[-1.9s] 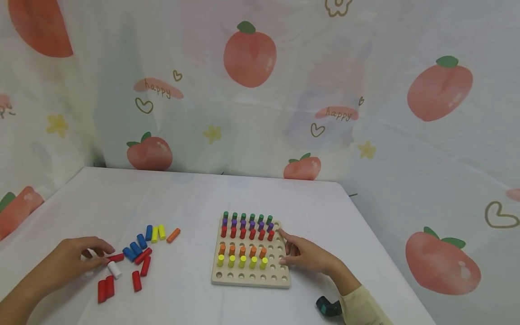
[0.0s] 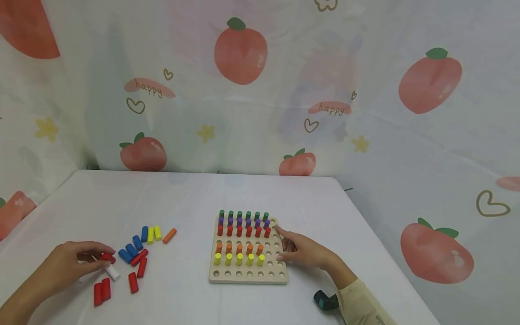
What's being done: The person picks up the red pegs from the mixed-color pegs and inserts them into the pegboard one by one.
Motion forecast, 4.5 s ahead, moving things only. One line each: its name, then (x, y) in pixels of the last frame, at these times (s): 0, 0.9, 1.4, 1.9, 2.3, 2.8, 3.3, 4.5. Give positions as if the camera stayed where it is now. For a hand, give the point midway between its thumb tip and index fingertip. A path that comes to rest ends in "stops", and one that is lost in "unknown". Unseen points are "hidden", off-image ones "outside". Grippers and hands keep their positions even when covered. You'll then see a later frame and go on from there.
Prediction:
red wooden peg: (107, 257) (111, 247) (130, 233) (159, 224) (185, 220) (205, 221) (222, 222) (218, 234)
left hand: (122, 258) (127, 250) (147, 236) (174, 227) (198, 224) (218, 225) (235, 226) (230, 237)

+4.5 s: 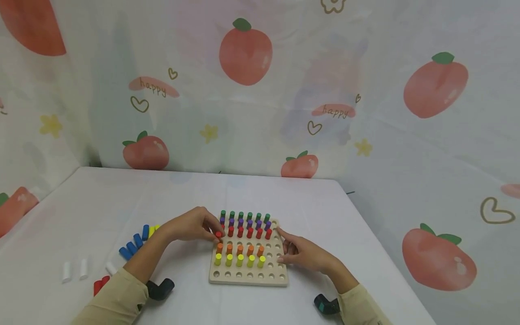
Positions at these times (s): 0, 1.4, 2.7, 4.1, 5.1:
left hand: (230, 238) (234, 238) (234, 239) (200, 251) (142, 263)

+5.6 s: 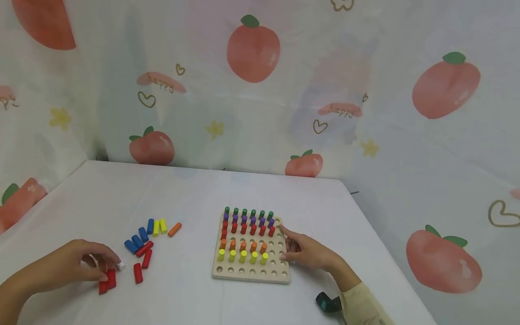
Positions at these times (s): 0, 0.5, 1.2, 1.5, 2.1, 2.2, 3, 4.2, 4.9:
red wooden peg: (103, 287) (103, 285) (105, 282) (106, 273) (106, 275) (106, 276) (118, 256) (184, 217) (215, 214)
left hand: (126, 270) (117, 277) (116, 277) (115, 271) (119, 274) (119, 275) (133, 257) (196, 220) (226, 218)

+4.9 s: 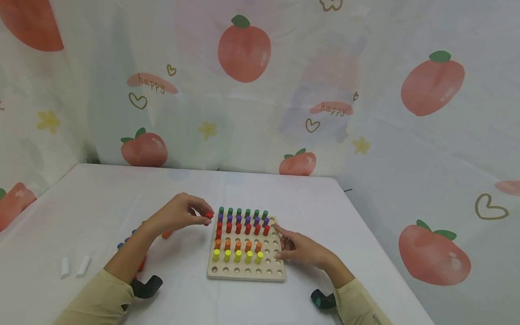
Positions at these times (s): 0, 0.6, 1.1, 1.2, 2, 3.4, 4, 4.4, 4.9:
red wooden peg: (210, 215) (222, 218) (228, 225) (228, 228) (229, 232) stops
left hand: (221, 218) (234, 221) (239, 228) (239, 229) (241, 234) (228, 223) (201, 219) (181, 231) (162, 243)

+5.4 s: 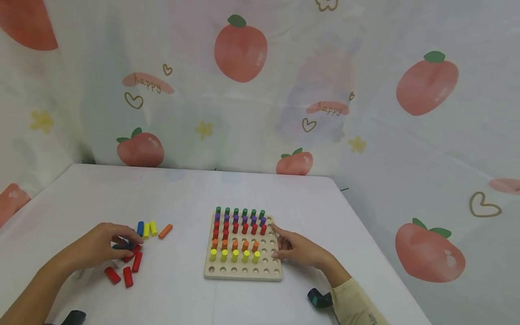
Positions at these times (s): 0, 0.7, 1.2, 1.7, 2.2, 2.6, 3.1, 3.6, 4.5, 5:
red wooden peg: (136, 250) (138, 251) (137, 253) (138, 253) (144, 244) (147, 242) (164, 233) (189, 224) (219, 220) (230, 221)
left hand: (149, 252) (154, 253) (151, 255) (151, 256) (155, 248) (160, 246) (176, 237) (200, 228) (231, 222) (241, 224)

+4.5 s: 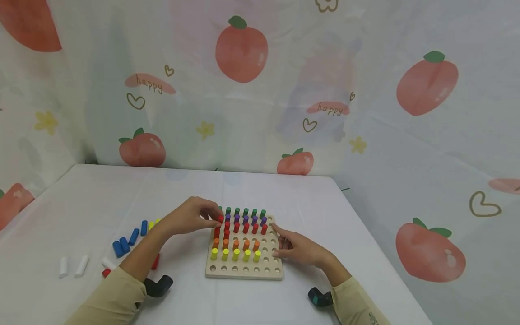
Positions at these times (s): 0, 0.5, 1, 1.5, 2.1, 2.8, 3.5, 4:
red wooden peg: (220, 219) (231, 220) (237, 227) (237, 229) stops
left hand: (232, 222) (242, 224) (249, 229) (249, 230) (248, 233) stops

